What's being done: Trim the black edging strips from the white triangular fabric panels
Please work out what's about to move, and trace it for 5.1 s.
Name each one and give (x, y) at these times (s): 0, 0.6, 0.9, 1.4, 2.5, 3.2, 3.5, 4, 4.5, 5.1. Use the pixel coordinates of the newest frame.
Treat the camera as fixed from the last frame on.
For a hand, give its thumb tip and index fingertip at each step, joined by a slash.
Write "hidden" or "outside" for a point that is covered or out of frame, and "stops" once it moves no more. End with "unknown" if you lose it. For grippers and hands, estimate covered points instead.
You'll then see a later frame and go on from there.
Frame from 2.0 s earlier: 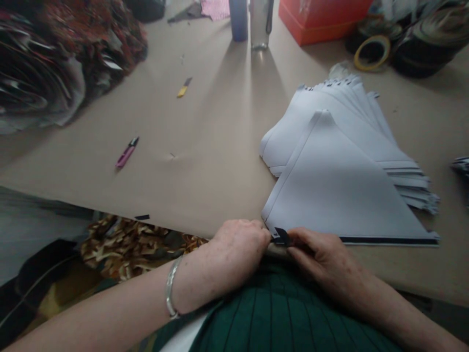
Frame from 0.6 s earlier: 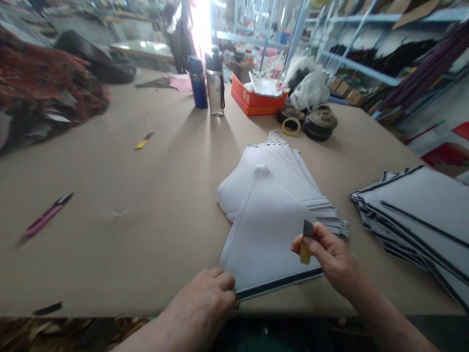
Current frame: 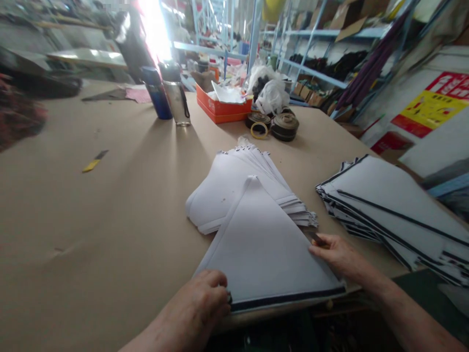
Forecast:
white triangular fabric panel: (264, 252) (301, 287) (301, 286) (296, 300) (295, 295) stops
blade with yellow grip: (318, 240) (365, 324) (344, 235) (335, 263) (304, 252) (348, 226) (344, 220) (341, 221) (335, 222) (330, 221)
long black adhesive edging strip: (229, 296) (268, 299) (271, 295) (281, 279) (293, 273) (302, 255) (300, 246) (298, 244) (295, 244) (273, 255)
left hand: (226, 300)/(222, 321) (266, 303)/(263, 316) (268, 299)/(266, 313) (281, 288)/(276, 297) (290, 283)/(283, 293) (279, 278)/(273, 286) (278, 263)/(271, 271) (276, 259)/(269, 267) (274, 259)/(266, 268) (240, 276)/(227, 287)
right hand: (308, 249)/(312, 254) (372, 343)/outside (340, 236)/(329, 229) (333, 266)/(325, 259) (293, 271)/(296, 273) (335, 228)/(336, 233) (334, 225)/(336, 229) (332, 225)/(331, 226) (331, 226)/(330, 229) (322, 231)/(330, 233)

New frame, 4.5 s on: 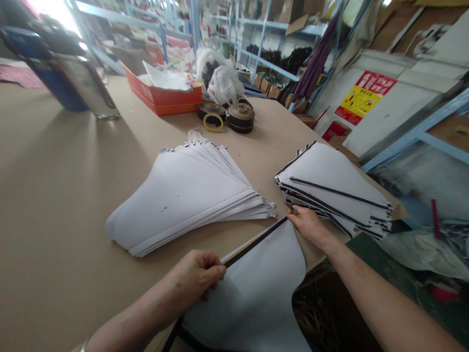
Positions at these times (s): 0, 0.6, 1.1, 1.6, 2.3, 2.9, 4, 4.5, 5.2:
blade with yellow grip: (292, 210) (288, 210) (282, 213) (257, 232) (253, 234) (254, 233) (200, 266) (225, 278) (247, 268)
long black adhesive edging strip: (254, 242) (231, 260) (209, 277) (206, 278) (186, 293) (169, 305) (154, 324) (202, 280) (229, 277)
left hand: (227, 269)/(220, 280) (183, 303)/(167, 322) (118, 347)/outside unknown
right hand: (289, 215)/(288, 218) (282, 221)/(289, 221) (281, 221)/(282, 223) (253, 243)/(255, 246) (247, 246)/(254, 246) (248, 247)/(255, 246) (194, 278)/(200, 284) (210, 294)/(220, 301) (231, 283)/(239, 293)

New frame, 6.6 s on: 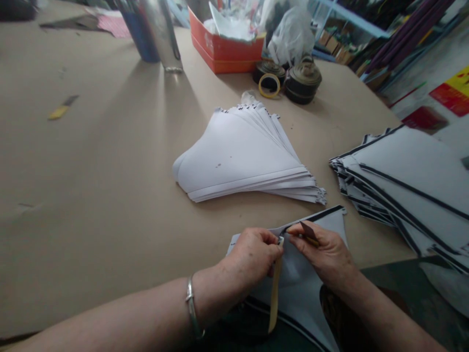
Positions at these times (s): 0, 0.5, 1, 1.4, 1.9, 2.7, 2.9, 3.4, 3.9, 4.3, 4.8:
blade with yellow grip: (309, 235) (302, 234) (303, 233) (302, 231) (299, 239) (290, 258) (312, 240) (306, 240) (301, 237) (300, 249) (290, 264)
left hand: (278, 253)/(283, 255) (278, 254)/(294, 249) (276, 254)/(293, 245) (277, 252)/(291, 246) (279, 242)/(281, 247) (280, 240)/(280, 243) (281, 241)/(280, 243) (279, 242)/(277, 244) (283, 240)/(279, 245) (281, 241)/(278, 244) (278, 242)/(278, 243)
right hand: (292, 238)/(287, 237) (285, 239)/(281, 236) (284, 239)/(283, 236) (284, 239)/(284, 241) (285, 240)/(285, 247) (289, 257)/(284, 262) (292, 242)/(290, 242) (288, 241)/(286, 242) (288, 240)/(286, 245) (289, 244)/(288, 249) (288, 257)/(287, 259)

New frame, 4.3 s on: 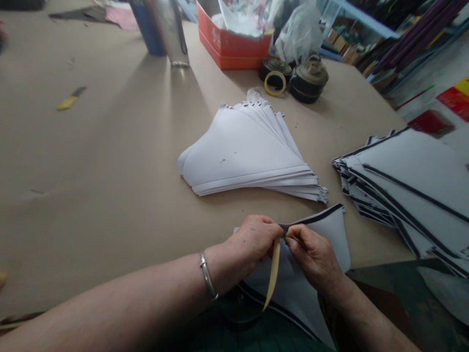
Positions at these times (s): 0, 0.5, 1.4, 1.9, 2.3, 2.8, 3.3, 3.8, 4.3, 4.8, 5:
blade with yellow grip: (300, 244) (290, 259) (302, 219) (304, 217) (303, 216) (303, 219) (300, 220) (304, 219) stops
left hand: (282, 237)/(279, 239) (279, 237)/(279, 238) (283, 234)/(281, 246) (280, 227)/(277, 238) (289, 249)/(292, 258) (284, 241)/(286, 247) (283, 244)/(286, 245) (283, 246)/(286, 245) (271, 253)/(276, 255) (279, 256)/(278, 258) (268, 257)/(264, 259)
right hand: (290, 239)/(288, 244) (289, 252)/(288, 254) (289, 227)/(289, 241) (288, 229)/(293, 240) (288, 229)/(295, 239) (288, 229)/(293, 239) (285, 232)/(290, 243) (288, 231)/(293, 241) (289, 229)/(294, 237) stops

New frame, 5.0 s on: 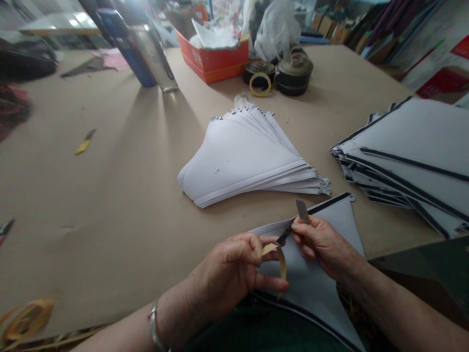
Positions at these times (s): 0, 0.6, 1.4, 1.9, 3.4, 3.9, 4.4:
blade with yellow grip: (303, 212) (304, 212) (275, 219) (214, 200) (277, 252) (284, 240) (329, 187)
long black adhesive edging strip: (284, 236) (277, 226) (253, 231) (255, 228) (294, 206) (368, 97) (272, 217)
left hand: (265, 259)/(260, 261) (256, 247)/(252, 225) (248, 246)/(253, 239) (237, 247)/(239, 248) (298, 187)/(297, 198) (352, 62)/(361, 92) unknown
right hand: (290, 224)/(298, 234) (292, 220)/(293, 223) (261, 219)/(255, 226) (224, 214)/(220, 218) (285, 242)/(273, 235) (287, 240)/(275, 235) (327, 194)/(322, 198)

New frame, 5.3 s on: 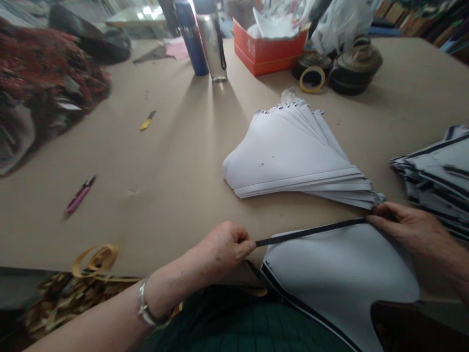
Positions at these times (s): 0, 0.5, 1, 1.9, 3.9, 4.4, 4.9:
blade with yellow grip: (385, 210) (404, 210) (423, 210) (315, 264) (346, 231) (420, 196) (403, 204)
long black adhesive edging strip: (308, 232) (304, 230) (311, 224) (340, 220) hidden (370, 228) (305, 230)
left hand: (251, 246)/(240, 261) (246, 245)/(235, 258) (257, 240)/(243, 251) (300, 231)/(283, 248) unknown
right hand: (366, 220)/(371, 221) (385, 211)/(387, 212) (401, 210)/(400, 215) (322, 257)/(307, 242) (352, 236)/(336, 221) (401, 201)/(395, 207) (385, 207)/(387, 210)

